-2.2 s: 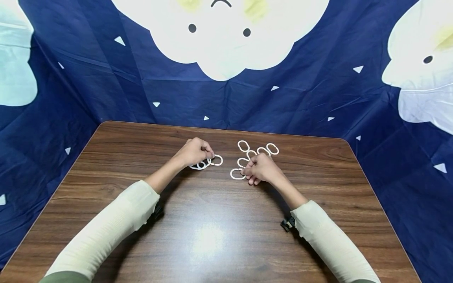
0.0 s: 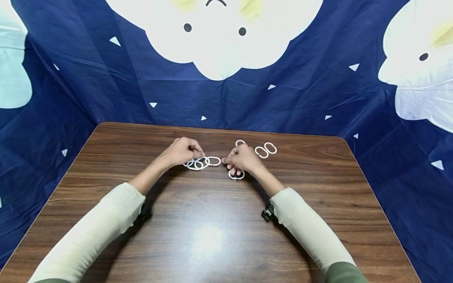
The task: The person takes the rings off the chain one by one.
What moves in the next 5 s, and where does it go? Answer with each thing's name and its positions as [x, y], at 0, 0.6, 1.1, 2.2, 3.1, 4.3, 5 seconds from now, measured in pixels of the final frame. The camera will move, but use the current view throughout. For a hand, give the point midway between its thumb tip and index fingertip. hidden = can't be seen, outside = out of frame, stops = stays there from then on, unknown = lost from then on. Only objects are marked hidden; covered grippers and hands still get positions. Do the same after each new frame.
white plastic ring: [213, 161] [213, 161] [212, 161] [214, 160] [216, 156] [217, 149] [219, 149]
white plastic ring: [202, 162] [202, 162] [202, 162] [203, 159] [206, 152] stops
white plastic ring: [196, 166] [195, 166] [195, 166] [196, 163] [198, 160] [203, 158] [203, 158]
right hand: [218, 163] [215, 161] [214, 160] [213, 161] [213, 157] [214, 151] [216, 151]

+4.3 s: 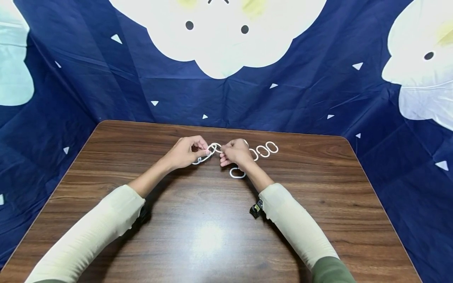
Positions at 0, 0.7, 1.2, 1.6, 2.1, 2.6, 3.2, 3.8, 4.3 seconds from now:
white plastic ring: [211, 150] [210, 150] [212, 157] [213, 161] stops
left hand: [201, 152] [200, 152] [202, 159] [202, 165] stops
right hand: [215, 150] [217, 150] [219, 148] [220, 147] [221, 147] [221, 147] [218, 154] [208, 167] [203, 169]

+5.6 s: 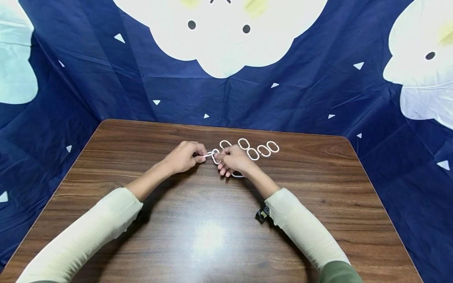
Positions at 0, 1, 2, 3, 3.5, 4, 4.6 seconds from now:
white plastic ring: [217, 158] [218, 154] [218, 155] [223, 154] [227, 156] [227, 159] [223, 160]
left hand: [199, 159] [198, 150] [200, 149] [200, 149] [197, 149] [194, 151] [192, 151]
right hand: [210, 160] [212, 159] [214, 159] [217, 159] [221, 159] [221, 163] [215, 164]

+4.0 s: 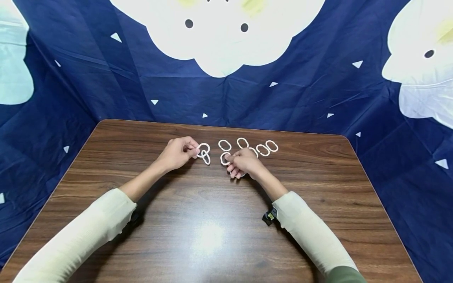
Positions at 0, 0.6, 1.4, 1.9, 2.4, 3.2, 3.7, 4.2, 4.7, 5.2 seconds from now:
right hand: [220, 162] [213, 164] [211, 161] [197, 166] [193, 172] [198, 167] [200, 162] [201, 158] stops

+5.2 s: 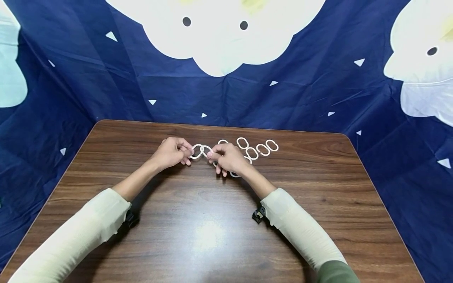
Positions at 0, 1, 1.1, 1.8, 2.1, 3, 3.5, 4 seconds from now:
white plastic ring: [207, 152] [204, 158] [204, 159] [201, 167] stops
right hand: [202, 158] [199, 163] [198, 165] [199, 171] [199, 172] [206, 171] [214, 171] [224, 171]

